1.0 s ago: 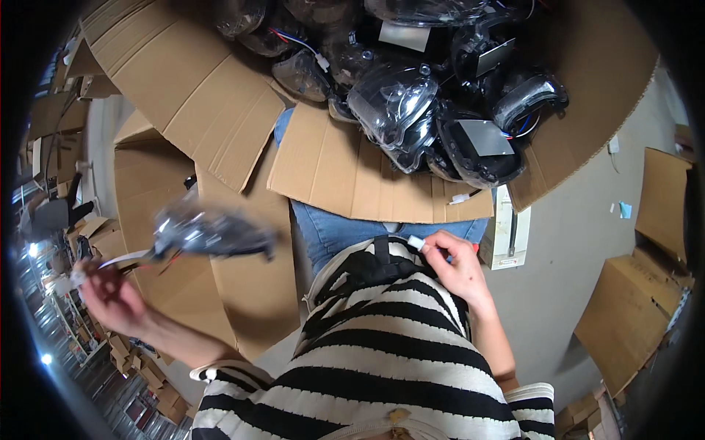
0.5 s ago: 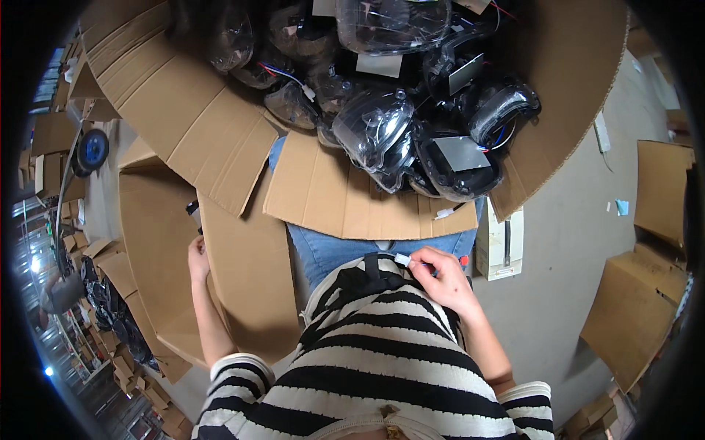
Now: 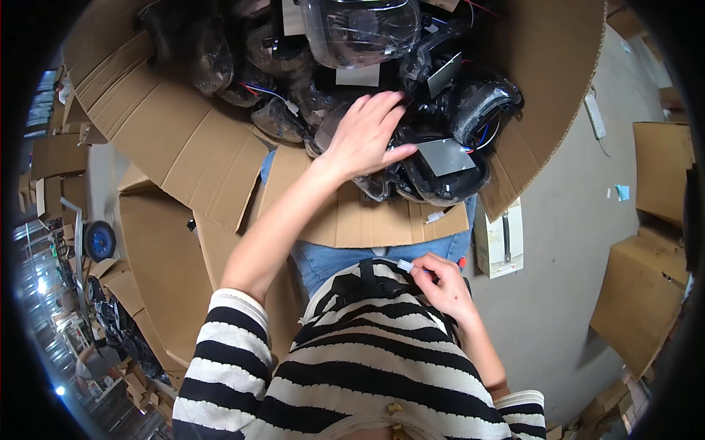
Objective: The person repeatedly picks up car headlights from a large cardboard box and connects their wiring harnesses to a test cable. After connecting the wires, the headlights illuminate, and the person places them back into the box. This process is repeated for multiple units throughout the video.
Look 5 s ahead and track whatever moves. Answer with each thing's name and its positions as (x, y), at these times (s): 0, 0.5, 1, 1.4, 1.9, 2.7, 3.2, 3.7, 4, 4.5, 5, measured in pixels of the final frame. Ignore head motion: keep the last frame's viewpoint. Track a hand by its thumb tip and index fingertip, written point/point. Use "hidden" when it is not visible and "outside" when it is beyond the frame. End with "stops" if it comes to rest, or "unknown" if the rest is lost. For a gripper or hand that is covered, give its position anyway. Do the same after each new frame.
black headlight with wiring harness: (342, 134) (336, 168) (327, 195) (324, 194) (266, 199) (355, 220) (355, 216) (355, 223) (348, 218) (348, 226) (172, 247)
test cable with white connector: (405, 265) (399, 259) (399, 260) (398, 266) (390, 282) (423, 278) (432, 252) (446, 301) (440, 294) (453, 276) (423, 297)
left hand: (404, 151)/(404, 109) (329, 214)/(331, 187) (336, 197)/(319, 197) (317, 146)/(320, 145) (259, 194)/(275, 179) (377, 273)/(399, 262) (367, 260)/(389, 251) (358, 273)/(375, 263) (354, 273)/(368, 264) (330, 274)/(343, 266) (124, 261)/(126, 258)
right hand: (415, 271)/(415, 270) (411, 263)/(410, 262) (410, 264)/(411, 263) (409, 269)/(409, 267) (402, 286)/(403, 284) (433, 280)/(433, 283) (444, 260)/(443, 262) (454, 302)/(454, 301) (456, 297)/(458, 297) (469, 278)/(468, 281) (437, 300)/(435, 295)

